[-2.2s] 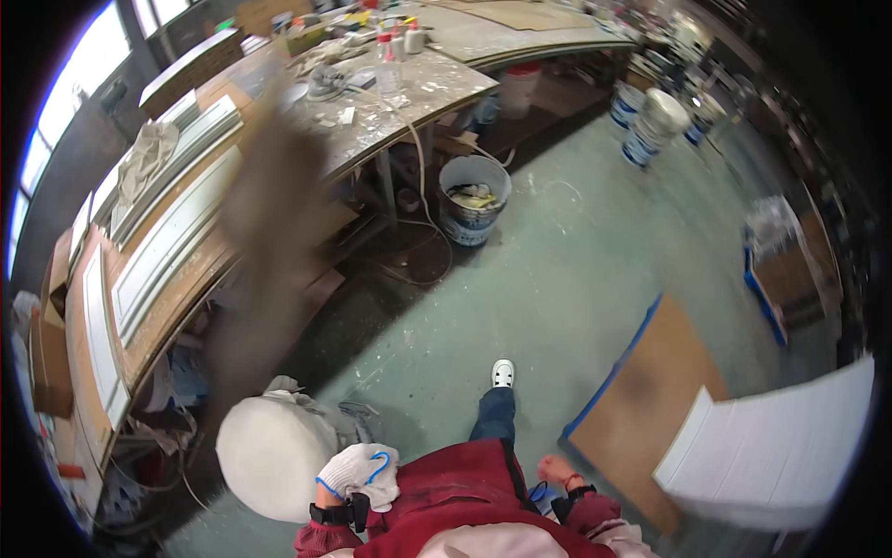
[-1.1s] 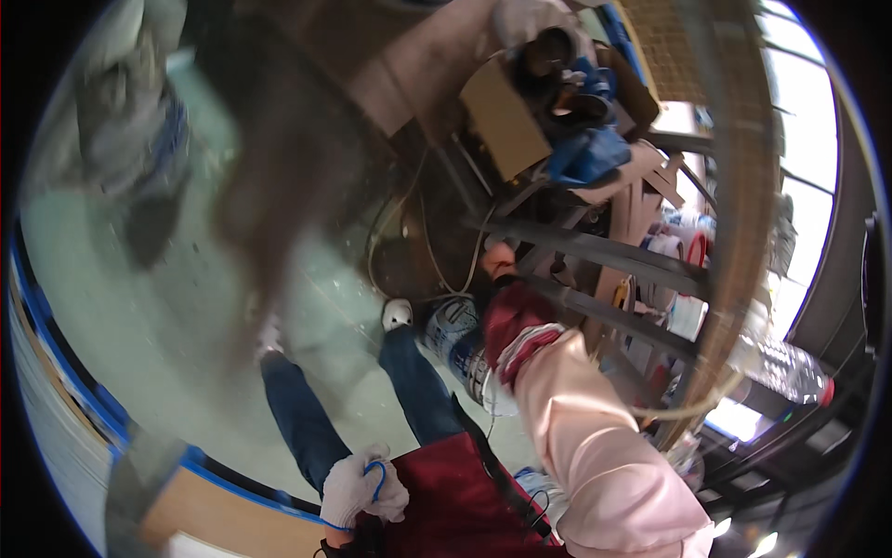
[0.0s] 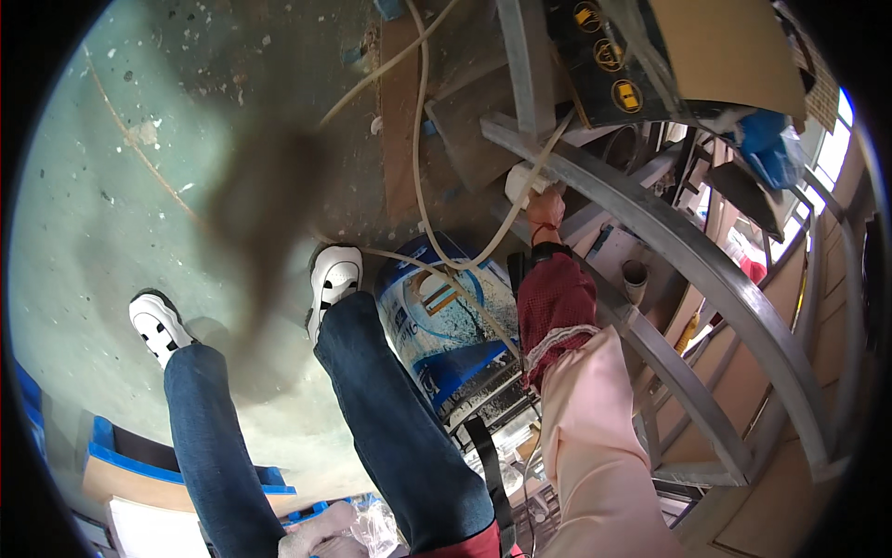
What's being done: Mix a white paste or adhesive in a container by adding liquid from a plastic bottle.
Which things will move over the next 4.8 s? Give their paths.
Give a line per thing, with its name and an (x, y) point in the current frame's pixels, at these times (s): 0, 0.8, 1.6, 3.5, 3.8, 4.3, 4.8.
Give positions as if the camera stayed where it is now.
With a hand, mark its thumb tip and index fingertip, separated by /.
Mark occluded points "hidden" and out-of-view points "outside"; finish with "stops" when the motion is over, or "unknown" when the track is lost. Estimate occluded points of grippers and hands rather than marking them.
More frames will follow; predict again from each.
white paste-crusted container: (525, 184) (417, 436) hidden hidden hidden hidden outside
loose white work glove with blue cuff: (334, 525) outside hidden hidden hidden hidden hidden
left hand: outside/(326, 513) (233, 532)/(238, 514) unknown
right hand: (521, 187)/(538, 185) (403, 412)/(411, 406) unknown

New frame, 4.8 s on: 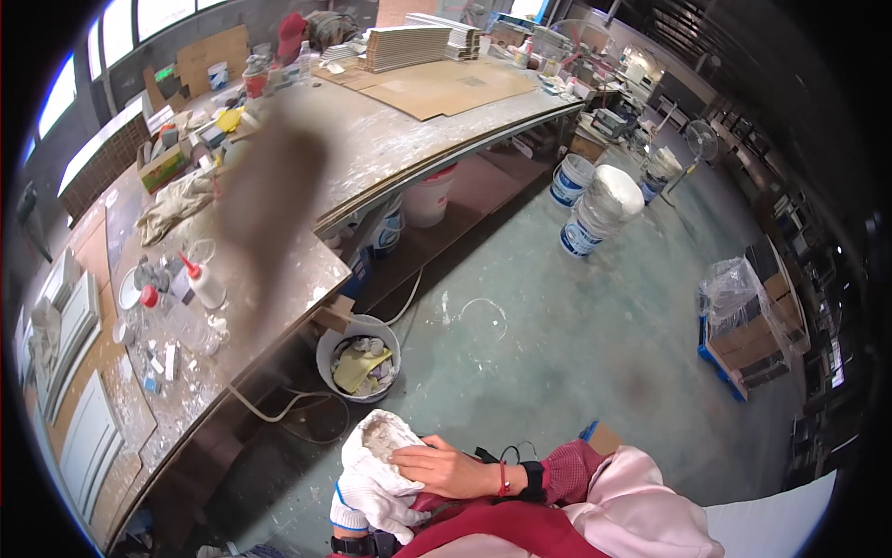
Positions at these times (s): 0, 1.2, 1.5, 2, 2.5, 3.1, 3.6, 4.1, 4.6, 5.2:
white paste-crusted container: (382, 449) (600, 207) (605, 169) (582, 110) (545, 87) (548, 75) stops
small grey bottle cap: hidden hidden hidden (551, 58) (551, 58) (551, 58) (557, 54) (566, 48) (575, 41) (579, 50)
loose white work glove with blue cuff: hidden (571, 226) (582, 178) (569, 116) (541, 97) (513, 80) (521, 78) stops
right hand: (414, 482)/(396, 471) (586, 252)/(587, 239) (593, 209)/(596, 200) (572, 139)/(572, 134) (536, 108)/(535, 107) (542, 68)/(542, 62) (542, 65)/(544, 64) (548, 42)/(550, 44) (568, 42)/(562, 45) (578, 60)/(573, 51)

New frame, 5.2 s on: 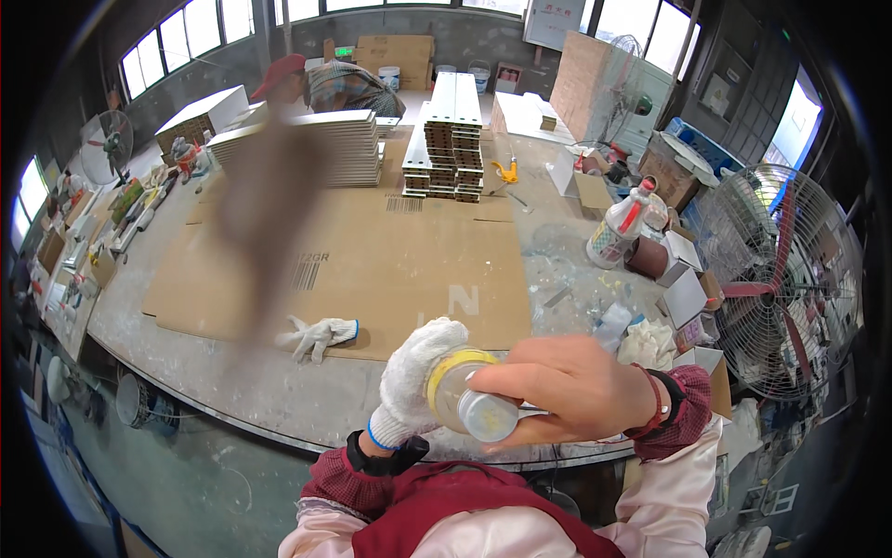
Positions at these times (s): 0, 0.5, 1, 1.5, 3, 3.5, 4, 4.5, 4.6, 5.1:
clear plastic bottle with yellow label: (460, 388) (429, 365) (431, 436) (406, 437) (404, 432) (404, 429) (406, 434) (395, 432) (394, 430) (384, 428)
small grey bottle cap: (489, 416) (466, 356) (448, 389) (440, 402) hidden (439, 402) (443, 409) (490, 377) (501, 381) (527, 403)
left hand: (470, 398)/(450, 338) (437, 395)/(412, 337) (426, 484)/(443, 427) (384, 489)/(414, 442) (389, 478)/(409, 428) (395, 472)/(412, 427) (394, 476)/(410, 430) (393, 469)/(398, 425) (393, 466)/(393, 421) (380, 461)/(371, 421)
right hand: (488, 447)/(470, 382) (441, 390)/(475, 351) (427, 407)/(442, 379) (451, 434)/(432, 411) (456, 427)/(441, 422) (445, 420)/(430, 393) (446, 426)/(430, 402) (483, 399)/(473, 373) (496, 401)/(487, 376) (518, 424)/(515, 397)

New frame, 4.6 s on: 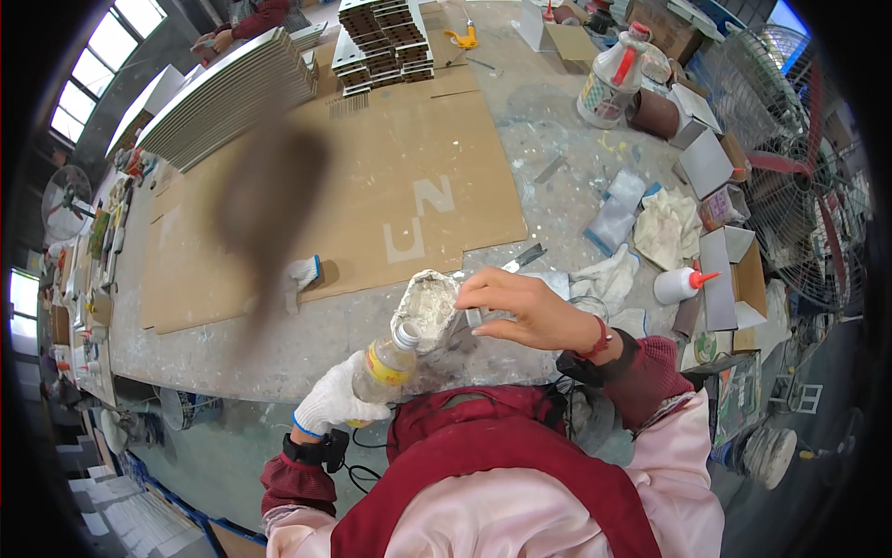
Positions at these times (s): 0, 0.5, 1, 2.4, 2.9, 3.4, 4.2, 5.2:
white paste-crusted container: (426, 308) (426, 308) (426, 308) (426, 308) (426, 308) (426, 308) (426, 308) (407, 329)
clear plastic bottle with yellow label: (385, 368) (376, 366) (373, 368) (375, 365) (381, 365) (382, 361) (376, 362) (359, 464)
small grey bottle cap: (472, 315) (520, 326) (516, 334) (508, 343) (495, 343) (517, 318) (536, 293) hidden
left hand: (387, 414)/(381, 359) (375, 410)/(361, 363) (373, 414)/(355, 362) (375, 414)/(353, 363) (383, 409)/(367, 358) (387, 404)/(367, 352) (386, 404)/(365, 353) (398, 484)/(352, 459)
right hand: (479, 330)/(458, 305) (516, 348)/(506, 316) (510, 354)/(502, 324) (506, 362)/(497, 335) (497, 364)/(487, 338) (519, 338)/(513, 310) (539, 309)/(539, 281) (461, 328)/(425, 271)

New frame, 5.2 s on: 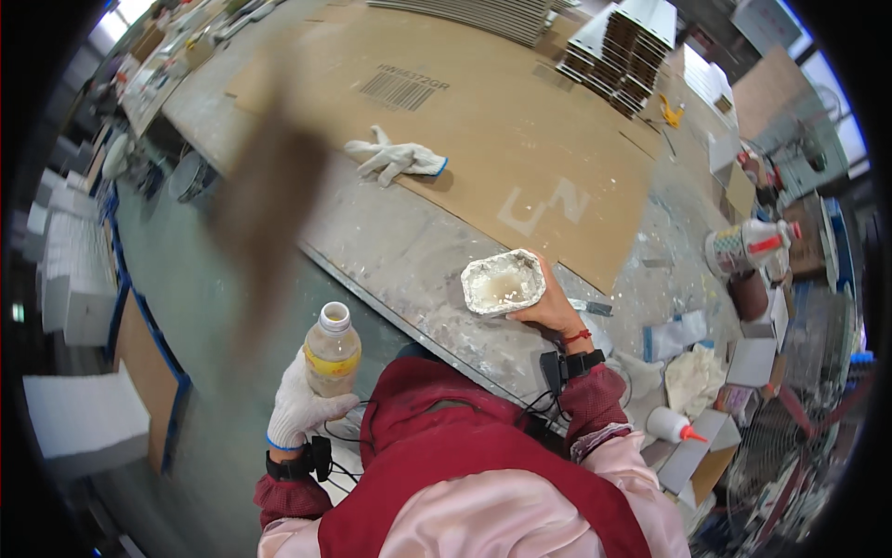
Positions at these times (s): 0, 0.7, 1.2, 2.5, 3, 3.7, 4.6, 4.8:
white paste-crusted container: (503, 283) (451, 312) (246, 317) (140, 202) (158, 186) (168, 183) (168, 161) (159, 168)
clear plastic bottle with yellow label: (330, 356) (309, 401) (200, 392) (98, 265) (97, 243) stops
left hand: (351, 400)/(326, 346) (344, 442)/(317, 392) (220, 418)/(208, 386) (102, 256)/(104, 262) (101, 237)/(101, 241) (105, 234)/(107, 240) stops
right hand: (504, 317)/(515, 251) (468, 344)/(470, 271) (288, 346)/(287, 271) (150, 210)/(156, 193) (164, 192)/(171, 182) (174, 191)/(178, 176) (170, 168)/(169, 166) (165, 167)/(161, 159)

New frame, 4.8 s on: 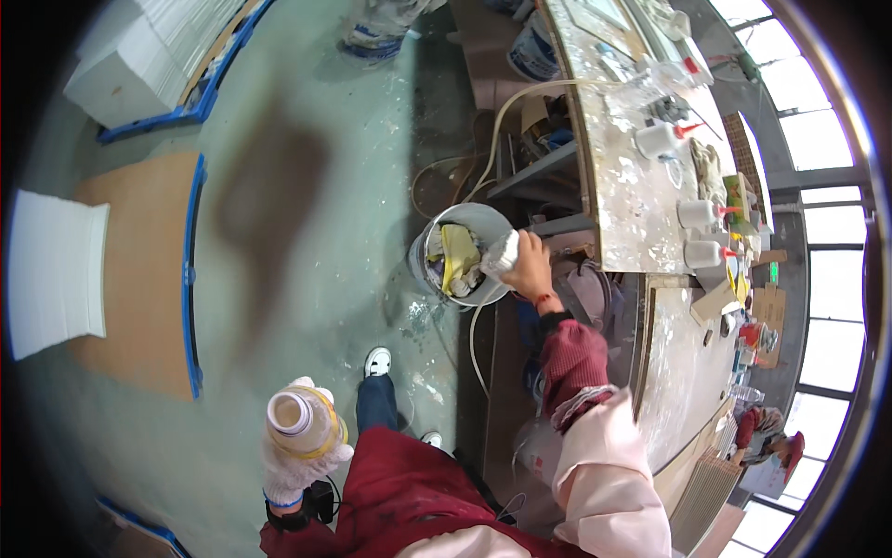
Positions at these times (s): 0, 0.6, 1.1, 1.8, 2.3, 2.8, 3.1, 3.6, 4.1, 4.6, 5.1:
white paste-crusted container: (502, 257) (590, 464) outside outside outside stops
clear plastic bottle with yellow label: (305, 423) (463, 482) outside outside outside outside stops
left hand: (334, 456)/(308, 387) (470, 521)/(473, 447) outside outside outside outside outside stops
right hand: (504, 268)/(516, 237) (552, 482)/(604, 439) outside outside outside outside outside stops

